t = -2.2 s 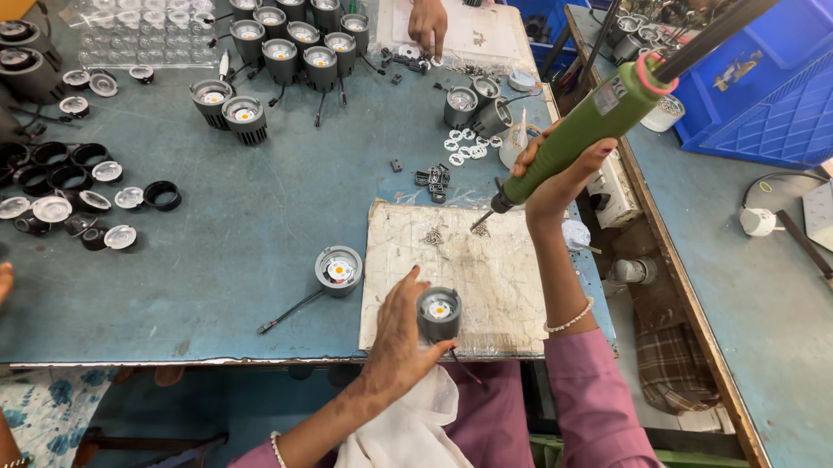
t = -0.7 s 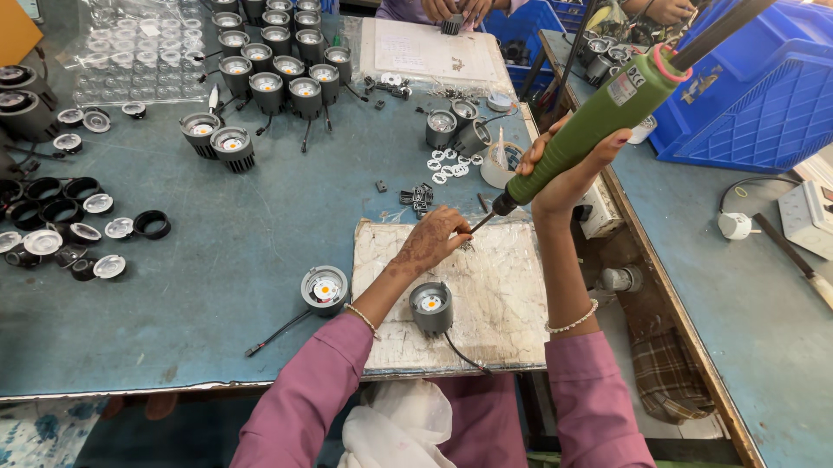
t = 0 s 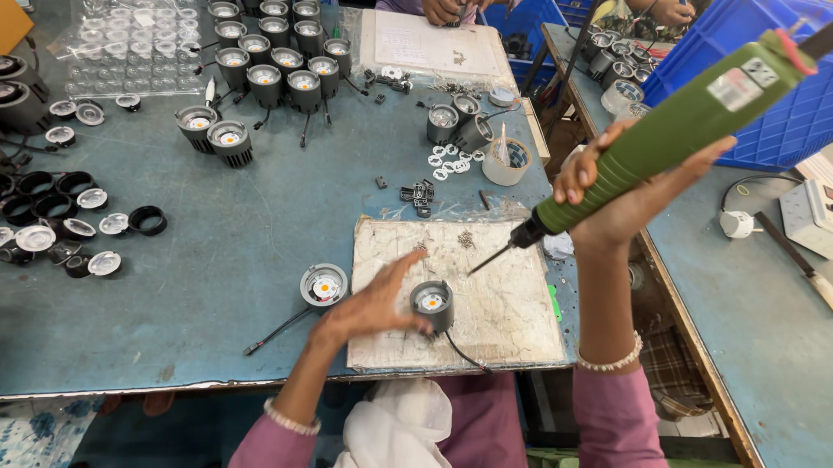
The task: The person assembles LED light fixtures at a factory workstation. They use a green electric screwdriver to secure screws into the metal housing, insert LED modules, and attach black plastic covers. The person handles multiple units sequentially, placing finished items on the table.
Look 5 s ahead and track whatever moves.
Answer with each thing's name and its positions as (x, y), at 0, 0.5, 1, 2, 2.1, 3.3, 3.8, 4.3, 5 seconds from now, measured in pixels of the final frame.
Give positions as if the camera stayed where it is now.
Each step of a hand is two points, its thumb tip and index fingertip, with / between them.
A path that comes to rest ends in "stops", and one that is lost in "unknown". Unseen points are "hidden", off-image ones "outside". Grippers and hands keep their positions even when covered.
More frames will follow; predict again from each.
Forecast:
green electric screwdriver: (651, 146) (662, 200) (637, 186) (620, 131) (623, 127) (624, 245) (604, 259) (572, 275) (578, 270)
grey LED housing with cable: (432, 306) (443, 323) (441, 322) (433, 321) (433, 321) (449, 324) stops
left hand: (430, 325)/(425, 247) (441, 355)/(444, 314) (448, 326)/(449, 290) (481, 245)/(479, 238) (481, 246)/(484, 229) (439, 351)/(448, 329) (443, 354)/(449, 328) (450, 355)/(452, 331) (458, 354)/(453, 329)
right hand: (718, 170)/(604, 166) (750, 232)/(603, 221) (714, 217)/(581, 209) (672, 158)/(580, 141) (677, 155)/(582, 137) (683, 291)/(563, 252) (668, 308)/(546, 262) (630, 318)/(519, 267) (507, 263)/(527, 260)

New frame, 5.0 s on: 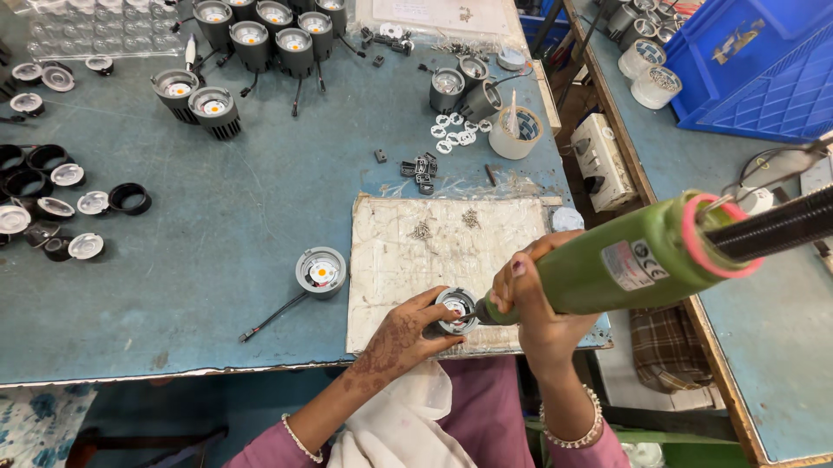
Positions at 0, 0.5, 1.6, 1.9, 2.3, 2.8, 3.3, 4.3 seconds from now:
green electric screwdriver: (601, 269) (658, 328) (709, 292) (629, 270) (610, 238) (560, 199) (698, 238) (661, 249)
right hand: (521, 259)/(543, 255) (536, 246)/(548, 255) (561, 218)/(564, 232) (515, 219)/(525, 232) (506, 212)/(516, 217) (478, 214)/(489, 218) (565, 200)/(565, 197) (668, 268)/(567, 224)

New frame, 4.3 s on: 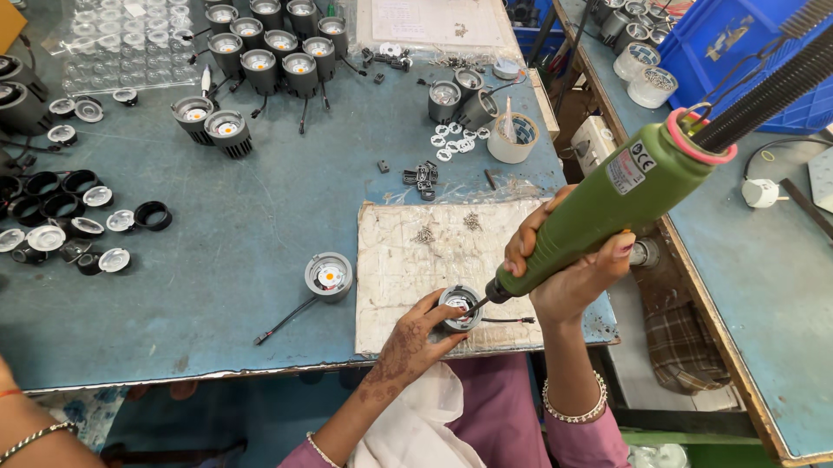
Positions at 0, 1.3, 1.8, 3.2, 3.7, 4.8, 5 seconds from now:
green electric screwdriver: (599, 211) (556, 214) (625, 203) (662, 67) stops
grey LED housing with cable: (458, 309) (458, 310) (458, 310) (448, 306) (440, 302) stops
small black plastic cover: hidden hidden hidden hidden hidden (426, 190) (453, 217)
left hand: (466, 339)/(460, 313) (466, 337)/(460, 310) (468, 339)/(455, 301) (455, 338)/(445, 274) (445, 324)/(455, 281) stops
right hand: (643, 246)/(553, 214) (603, 269)/(530, 237) (675, 235)/(568, 206) (456, 331)/(464, 296) (461, 328)/(451, 314) (415, 194)/(426, 182) (445, 226)/(446, 210)

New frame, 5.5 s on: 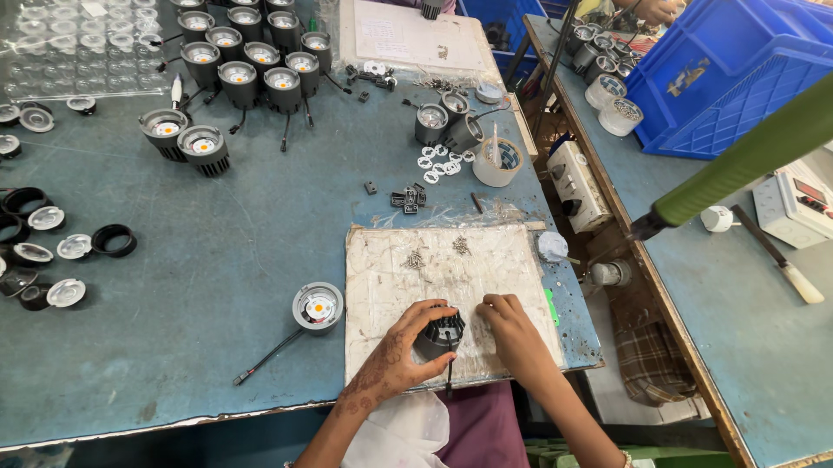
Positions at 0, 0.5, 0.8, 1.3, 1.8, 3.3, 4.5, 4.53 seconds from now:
small black plastic cover: (483, 309) (487, 315) (448, 329) stops
left hand: (453, 360)/(456, 312) (452, 360)/(455, 312) (452, 360)/(455, 310) (452, 355)/(455, 314) (447, 343)/(454, 325) (445, 344)/(450, 325) stops
right hand: (503, 333)/(480, 308) (485, 326)/(487, 306) (457, 343)/(455, 325) (462, 339)/(454, 328) (433, 288)/(430, 277) (463, 332)/(459, 321) (453, 324)/(452, 312) (453, 325)/(452, 313)

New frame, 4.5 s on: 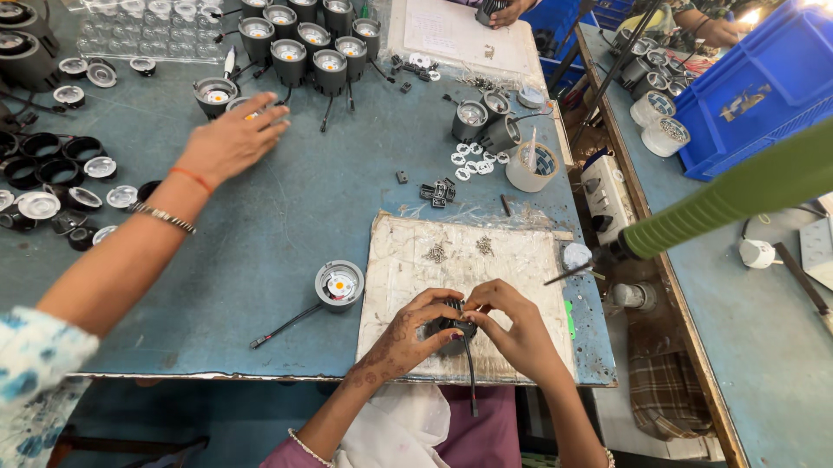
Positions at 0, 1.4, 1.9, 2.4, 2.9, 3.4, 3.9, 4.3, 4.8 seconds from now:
green electric screwdriver: (739, 195) (717, 208) (641, 190) (631, 185) (600, 185) (604, 183) (583, 177) (645, 185) (661, 214)
left hand: (458, 336)/(463, 321) (457, 340)/(467, 325) (458, 340)/(468, 324) (458, 339)/(468, 324) (457, 346)/(468, 328) (458, 339)/(466, 321) (458, 339)/(467, 323) (467, 358)/(473, 297) (478, 354)/(482, 311)
right hand: (469, 320)/(469, 307) (634, 217)/(657, 217) (561, 210)/(581, 203) (550, 212)/(565, 205) (532, 224)/(548, 205) (531, 216)/(548, 204) (509, 220)/(525, 207) (550, 217)/(567, 204) (567, 236)/(583, 236)

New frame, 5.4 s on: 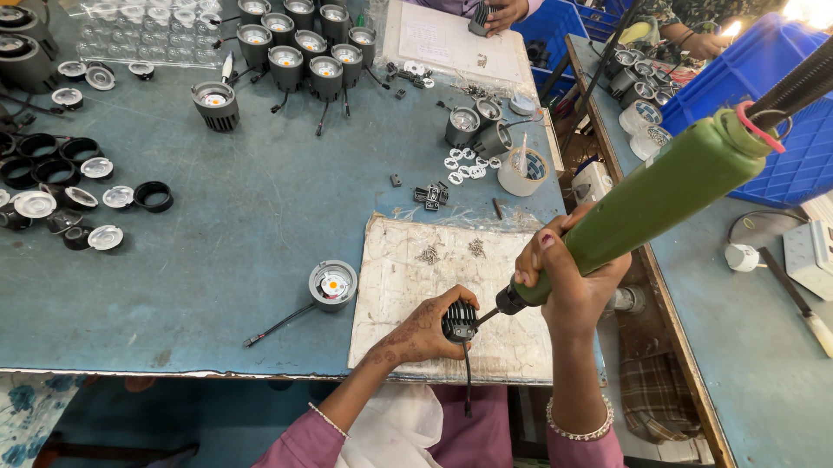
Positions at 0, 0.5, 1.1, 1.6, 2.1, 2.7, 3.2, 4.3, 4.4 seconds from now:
green electric screwdriver: (635, 208) (646, 213) (649, 208) (647, 208) (619, 216) (630, 238) (638, 220) (596, 217) (604, 226)
right hand: (547, 234)/(565, 228) (559, 254)/(575, 230) (559, 249)/(575, 227) (558, 248)/(574, 227) (532, 237)/(552, 232) (537, 250)/(555, 257) (551, 239)/(570, 245) (512, 238)/(602, 216) (513, 245)/(607, 226)

